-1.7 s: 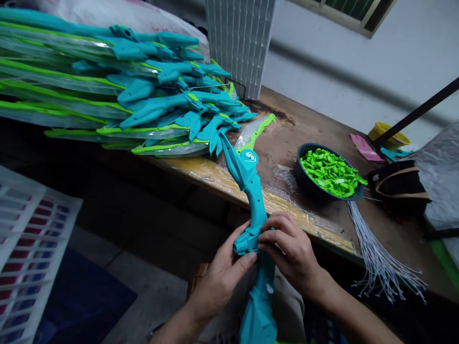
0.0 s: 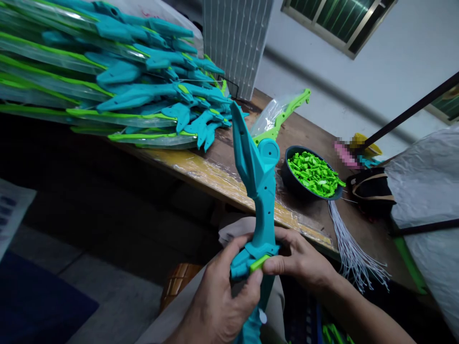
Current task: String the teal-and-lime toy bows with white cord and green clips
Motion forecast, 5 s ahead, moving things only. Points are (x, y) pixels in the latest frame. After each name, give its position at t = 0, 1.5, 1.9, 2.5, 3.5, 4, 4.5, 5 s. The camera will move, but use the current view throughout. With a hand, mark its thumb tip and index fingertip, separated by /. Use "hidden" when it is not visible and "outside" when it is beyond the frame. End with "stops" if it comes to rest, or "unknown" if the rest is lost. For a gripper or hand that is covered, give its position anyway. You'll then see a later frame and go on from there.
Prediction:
teal-and-lime toy bow: (260, 256) (237, 207) (248, 225) (267, 255) stops
small green plastic clip: (260, 263) (241, 205) hidden hidden hidden hidden hidden hidden
small green plastic clip: hidden hidden (320, 213) (289, 255) (275, 260) (273, 260) (277, 264) (274, 262)
left hand: (259, 264)/(263, 239) (230, 191)/(253, 193) unknown
right hand: (262, 273)/(248, 246) (313, 176)/(312, 178) (332, 199)/(316, 202) (292, 266)/(291, 265) (276, 258)/(273, 235) (275, 260)/(279, 258) (272, 268)/(276, 240) (270, 264)/(274, 247)

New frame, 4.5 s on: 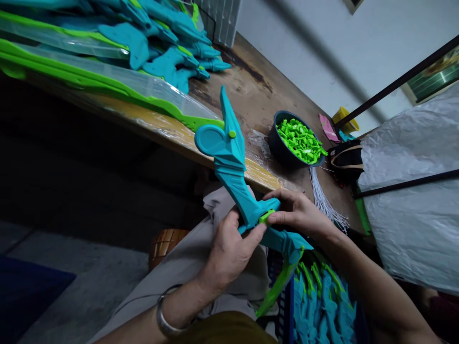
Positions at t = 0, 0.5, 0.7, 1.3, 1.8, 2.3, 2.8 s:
teal-and-lime toy bow: (257, 214) (254, 213) (254, 212) (260, 216) (251, 210) (229, 236) (173, 233)
small green plastic clip: hidden hidden hidden hidden hidden (236, 232) (171, 241)
small green plastic clip: (266, 217) (262, 216) (262, 215) (268, 220) (256, 216) hidden hidden
left hand: (264, 221)/(257, 212) (260, 221)/(253, 221) (261, 219)/(255, 213) (266, 224)/(256, 226) (258, 214)/(257, 207) (225, 205)/(232, 217) (173, 210)/(176, 203)
right hand: (263, 219)/(264, 198) (258, 218)/(262, 204) (259, 217)/(262, 203) (263, 221)/(268, 209) (254, 225)/(261, 205) (312, 183)/(313, 183) (315, 186)/(317, 188)

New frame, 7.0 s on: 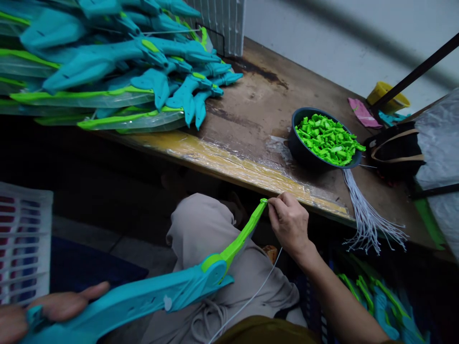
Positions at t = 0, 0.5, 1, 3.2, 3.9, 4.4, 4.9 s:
teal-and-lime toy bow: hidden hidden (175, 292) outside (216, 315) (220, 318) outside
small green plastic clip: hidden hidden (176, 306) hidden (218, 332) (221, 330) hidden
white cord: (257, 291) (257, 292) (241, 319) (308, 268) (273, 258) (235, 248) hidden
right hand: (271, 201)/(268, 207) (270, 207)/(268, 209) (222, 192)/(218, 195) (262, 325)/(245, 303) unknown

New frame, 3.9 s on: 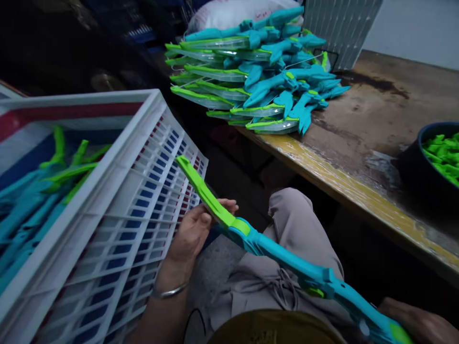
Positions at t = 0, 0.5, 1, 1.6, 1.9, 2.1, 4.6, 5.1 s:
teal-and-lime toy bow: (316, 279) (321, 282) (308, 312) (313, 315) (313, 317) (313, 318) hidden (259, 268)
white cord: (362, 273) (332, 238) (235, 226) (231, 231) (232, 231) (231, 231) hidden hidden
left hand: (207, 211)/(225, 199) (228, 202)/(233, 188) (213, 230)/(244, 239) (211, 228)/(243, 223) (212, 225)/(245, 229) (210, 227)/(246, 226) unknown

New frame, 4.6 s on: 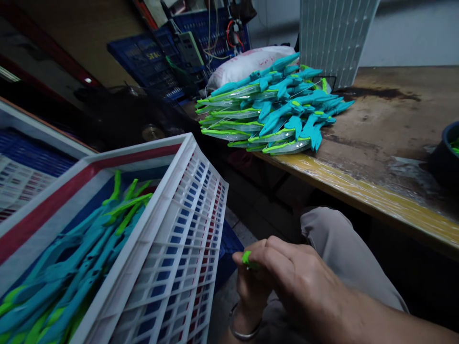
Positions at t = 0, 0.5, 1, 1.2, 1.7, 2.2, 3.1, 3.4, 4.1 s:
teal-and-lime toy bow: hidden (298, 289) (312, 282) (307, 276) (317, 271) (310, 267) (328, 280) (328, 280) (405, 330)
white cord: hidden hidden (302, 226) (306, 233) hidden hidden (454, 280) (451, 281) (456, 293)
right hand: (252, 275)/(245, 276) (279, 233)/(274, 241) (312, 190)/(303, 192) (308, 215)/(299, 221) (307, 217)/(313, 228) (304, 220)/(307, 235) (306, 223)/(302, 232) (307, 227)/(309, 233) (327, 222)/(332, 231)

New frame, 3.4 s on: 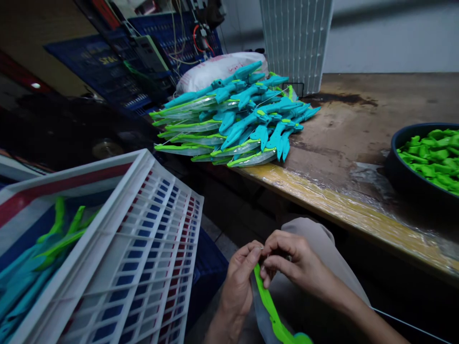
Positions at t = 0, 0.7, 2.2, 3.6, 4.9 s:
teal-and-lime toy bow: (280, 330) outside outside outside outside
white cord: (398, 320) (404, 334) (409, 324) (385, 307) (400, 327)
left hand: (264, 248)/(265, 259) (287, 249)/(287, 255) (281, 244)/(284, 262) (274, 248)/(278, 260) (278, 245)/(279, 260)
right hand: (263, 260)/(264, 268) (286, 249)/(291, 259) (285, 251)/(283, 259) (275, 247)/(278, 257) (280, 254)/(280, 265)

